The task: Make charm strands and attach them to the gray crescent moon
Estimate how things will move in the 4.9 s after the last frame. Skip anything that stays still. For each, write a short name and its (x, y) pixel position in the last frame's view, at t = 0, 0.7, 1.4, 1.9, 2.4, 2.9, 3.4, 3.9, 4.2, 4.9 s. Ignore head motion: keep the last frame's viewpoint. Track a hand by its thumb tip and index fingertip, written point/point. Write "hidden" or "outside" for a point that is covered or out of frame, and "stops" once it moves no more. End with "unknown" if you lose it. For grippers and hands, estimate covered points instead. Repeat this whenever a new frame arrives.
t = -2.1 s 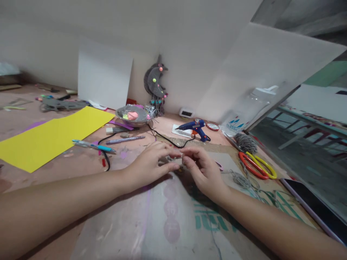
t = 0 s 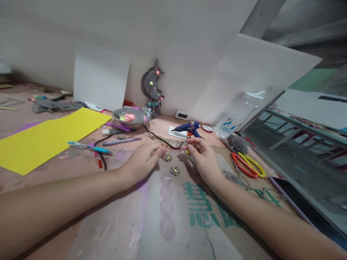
pink thread snips: (210, 165) (210, 165) (210, 165) (210, 165) (201, 147) (176, 157) (175, 161) (175, 161) (179, 157) (191, 157)
gray yarn strand with yellow charm: (185, 148) (183, 150) (173, 169) (168, 165) (167, 164) (167, 164) (170, 166) (170, 166) (170, 165) (173, 165)
left hand: (165, 148)/(161, 159) (157, 141)/(158, 135) (172, 161)/(174, 162) (170, 156)/(169, 159) (169, 156)/(168, 159) (169, 156)/(168, 159) (169, 161)/(169, 164) (169, 160)/(169, 164) (170, 160)/(169, 164) (173, 163)/(173, 163)
right hand: (187, 144)/(188, 142) (185, 146)/(185, 143) (173, 161)/(169, 149) (203, 154)/(200, 153) (206, 147)/(201, 148) (180, 161)/(175, 154) (178, 164)/(173, 161) (178, 164)/(173, 161) (182, 158)/(176, 153) (175, 168)/(170, 150)

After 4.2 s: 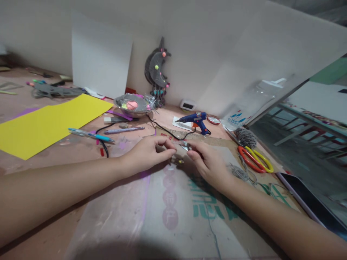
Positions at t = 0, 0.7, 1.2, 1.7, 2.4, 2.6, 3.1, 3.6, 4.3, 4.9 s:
pink thread snips: (187, 147) (204, 148) (218, 148) stops
gray yarn strand with yellow charm: (175, 156) (178, 157) (196, 158) (208, 184) (229, 211) (218, 184) (186, 169) (187, 165) (185, 158) (185, 155)
gray flower charm with yellow center: (180, 162) (180, 162) (180, 162) (188, 167) (178, 170) (177, 167) (177, 154) (177, 158) (180, 153) (182, 152)
left hand: (175, 151)/(174, 155) (178, 154)/(178, 155) (176, 165)/(185, 156) (176, 173)/(191, 166) (178, 172)/(178, 167) (177, 169)/(175, 166) (174, 156)/(182, 135) (178, 162)/(184, 142) (171, 148)/(176, 149) (175, 150)/(172, 153)
right hand: (188, 150)/(181, 144) (181, 160)/(175, 141) (199, 154)/(195, 157) (207, 179)/(203, 181) (222, 208)/(217, 212) (221, 185)/(214, 186) (185, 170)/(187, 167) (184, 158)/(181, 160) (185, 153)/(184, 155) (189, 151)/(188, 154)

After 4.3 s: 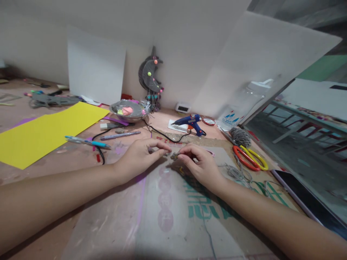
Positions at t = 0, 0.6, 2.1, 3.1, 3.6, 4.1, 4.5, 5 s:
blue hot glue gun: (191, 121) (191, 121) (191, 121) (191, 121) (188, 121) (210, 130) (207, 154) (205, 157)
gray yarn strand with yellow charm: (178, 160) (178, 157) (178, 161) (179, 171) stops
gray flower charm with yellow center: (173, 155) (176, 154) (173, 156) (169, 154) (170, 153) (169, 149) (168, 150) (167, 151)
left hand: (165, 151)/(169, 152) (169, 152)/(166, 156) (171, 162)/(173, 155) (167, 156)/(169, 155) (166, 157)/(168, 155) (167, 150)/(168, 152) (166, 152)/(167, 152) (163, 153)/(166, 152)
right hand: (179, 155)/(178, 157) (182, 153)/(182, 155) (179, 156)/(178, 158) (195, 129)/(197, 124) (186, 128)/(189, 128) (199, 137)/(200, 139) (197, 161)/(197, 162) (195, 164)/(197, 165)

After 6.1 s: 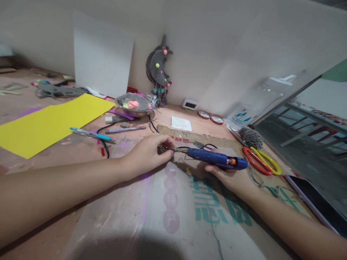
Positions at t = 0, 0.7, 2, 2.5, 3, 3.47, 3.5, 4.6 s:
blue hot glue gun: (215, 158) (215, 158) (225, 124) (198, 117) stops
gray yarn strand with yellow charm: (187, 170) (187, 170) (187, 168) (188, 169) (186, 169) (180, 164) (180, 164) (183, 160)
gray flower charm with yellow center: (174, 149) (174, 149) (175, 149) (178, 149) (173, 141) (174, 144) (174, 145) (180, 158)
left hand: (170, 151)/(174, 151) (170, 152)/(173, 151) (172, 152)/(176, 152) (176, 149)/(177, 150) (171, 139)/(173, 141) (173, 143)/(175, 145) (173, 144)/(175, 145) (179, 157)/(180, 158)
right hand: (203, 163)/(207, 164) (203, 163)/(207, 164) (221, 130)/(216, 129) (195, 122)/(198, 124) (203, 132)/(204, 133) (185, 163)/(183, 168) (186, 161)/(184, 167) (190, 158)/(185, 161)

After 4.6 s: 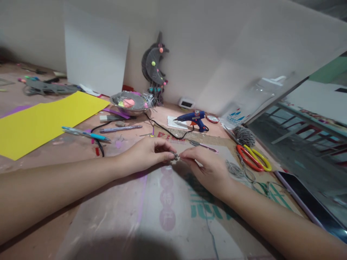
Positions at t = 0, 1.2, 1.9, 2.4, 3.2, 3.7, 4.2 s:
right hand: (185, 157)/(181, 159) (183, 158)/(182, 157) (184, 158)/(180, 159) (183, 158)/(180, 159) (182, 159)/(178, 160) (181, 159)/(179, 161) (181, 162)/(178, 160)

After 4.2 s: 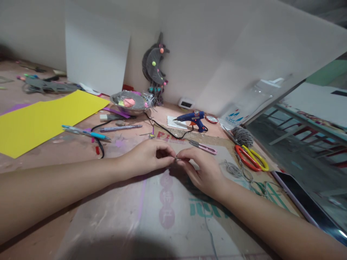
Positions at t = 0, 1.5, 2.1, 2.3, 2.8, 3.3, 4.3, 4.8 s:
gray yarn strand with yellow charm: (177, 160) (181, 150) (181, 150) (180, 152) (179, 152) (179, 152) (179, 152) (178, 155)
gray flower charm with yellow center: (176, 159) (177, 151) (177, 152) (176, 153) (177, 152) (177, 152) (176, 154) (174, 150)
left hand: (172, 159)/(176, 162) (174, 151)/(176, 153) (173, 153)/(176, 153) (174, 154)/(177, 155) (174, 155)/(175, 158) (174, 153)/(179, 153) (172, 154)/(181, 148) (173, 150)/(175, 150)
right hand: (181, 162)/(177, 160) (183, 150)/(179, 152) (184, 150)/(184, 152) (181, 153)/(181, 153) (180, 155)/(180, 154) (180, 155)/(178, 154) (183, 154)/(180, 152) (185, 160)/(182, 158)

